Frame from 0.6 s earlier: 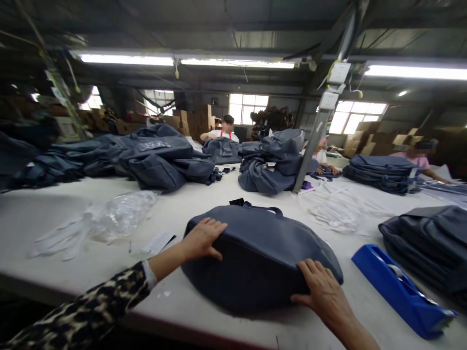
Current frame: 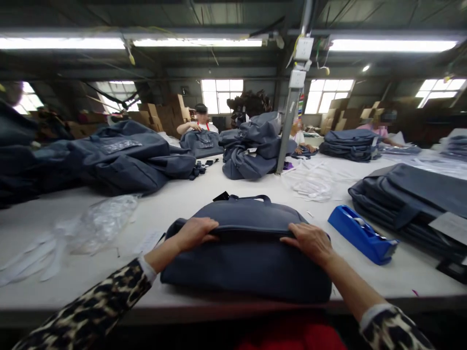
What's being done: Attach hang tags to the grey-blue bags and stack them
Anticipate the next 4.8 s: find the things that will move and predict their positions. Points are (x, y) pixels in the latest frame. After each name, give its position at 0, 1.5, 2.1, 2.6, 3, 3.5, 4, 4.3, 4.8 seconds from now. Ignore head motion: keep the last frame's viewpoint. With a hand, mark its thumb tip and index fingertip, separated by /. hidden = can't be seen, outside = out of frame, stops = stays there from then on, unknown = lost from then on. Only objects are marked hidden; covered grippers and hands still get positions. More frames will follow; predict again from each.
grey-blue bag: (247, 245) (260, 249) (250, 240) (243, 233) (247, 233) (254, 237) (249, 237) (247, 237) (263, 238)
left hand: (217, 229)/(212, 227) (239, 194)/(236, 192) (261, 234)/(261, 227) (259, 254)/(257, 260) (266, 251)/(270, 240) (277, 251)/(289, 249) (271, 290)/(284, 269) (269, 282)/(277, 260) (260, 281)/(271, 273)
right hand: (284, 230)/(294, 226) (285, 255)/(285, 254) (273, 273)/(274, 267) (264, 269)/(259, 258) (296, 263)/(291, 256) (316, 251)/(312, 227) (302, 252)/(302, 234) (292, 244)/(293, 244) (305, 271)/(298, 268)

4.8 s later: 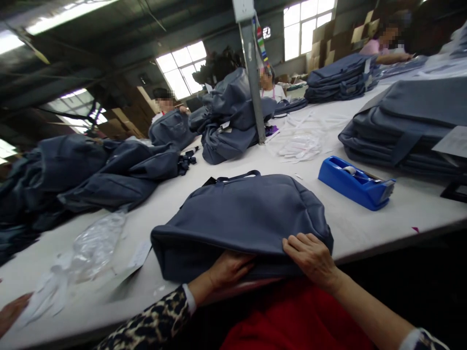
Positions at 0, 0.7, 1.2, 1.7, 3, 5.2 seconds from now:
grey-blue bag: (242, 224) (255, 221) (251, 225) (260, 230) (231, 239) hidden
left hand: (248, 267)/(258, 256) (212, 272)/(208, 250) (197, 265)/(188, 253) (171, 271)/(166, 255) (234, 285)/(234, 258) unknown
right hand: (289, 246)/(283, 245) (214, 242)/(207, 236) (224, 268)/(210, 260) (226, 274)/(210, 265) (253, 272)/(244, 259) unknown

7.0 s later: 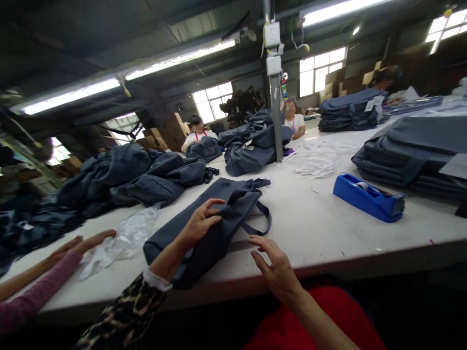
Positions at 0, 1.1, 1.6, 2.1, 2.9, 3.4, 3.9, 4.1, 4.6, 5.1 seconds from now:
grey-blue bag: (208, 228) (213, 233) (219, 232) (220, 255) (227, 251) (231, 242) (235, 251) (235, 241) (230, 233) (231, 230)
left hand: (224, 217)/(225, 203) (212, 211)/(217, 198) (220, 223)/(221, 213) (210, 220)/(212, 214) (228, 193)/(224, 200) (228, 184)/(225, 193) (234, 192)/(234, 194) (241, 192)/(239, 187) (228, 250)/(233, 233) (204, 265)/(208, 258)
right hand: (255, 254)/(248, 242) (244, 235)/(243, 235) (256, 245)/(257, 251) (285, 304)/(280, 311) (286, 217)/(284, 220) (296, 209)/(296, 217) (301, 204)/(305, 200) (275, 197)/(266, 191) (280, 204)/(274, 203) (224, 284)/(217, 259)

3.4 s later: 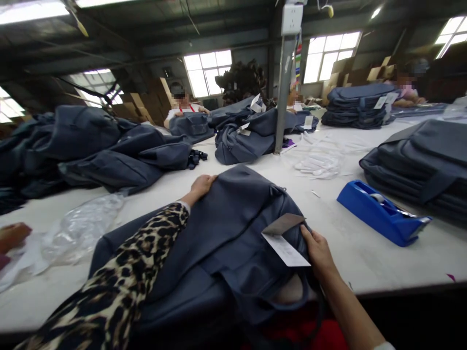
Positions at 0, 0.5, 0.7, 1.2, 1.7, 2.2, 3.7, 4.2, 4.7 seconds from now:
grey-blue bag: (212, 258) (217, 261) (216, 258) (212, 245) (209, 260) (221, 251) hidden (220, 274) (220, 279)
left hand: (215, 177)/(211, 187) (222, 186)/(221, 188) (231, 189)/(229, 182) (206, 270)/(215, 245) (157, 327)/(168, 308) outside/(147, 332) unknown
right hand: (302, 225)/(298, 231) (308, 218)/(311, 210) (276, 205)/(264, 196) (279, 212)/(271, 207) outside/(181, 314) (197, 295)/(203, 292) unknown

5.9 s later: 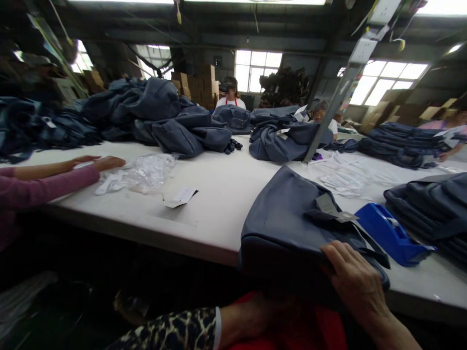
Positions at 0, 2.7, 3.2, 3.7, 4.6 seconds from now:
grey-blue bag: (303, 238) (253, 204) (238, 194) (260, 200) (270, 204)
left hand: (295, 303)/(299, 299) (215, 228)/(213, 222) (222, 227)/(219, 222) (231, 229)/(233, 221) (227, 235)/(230, 235)

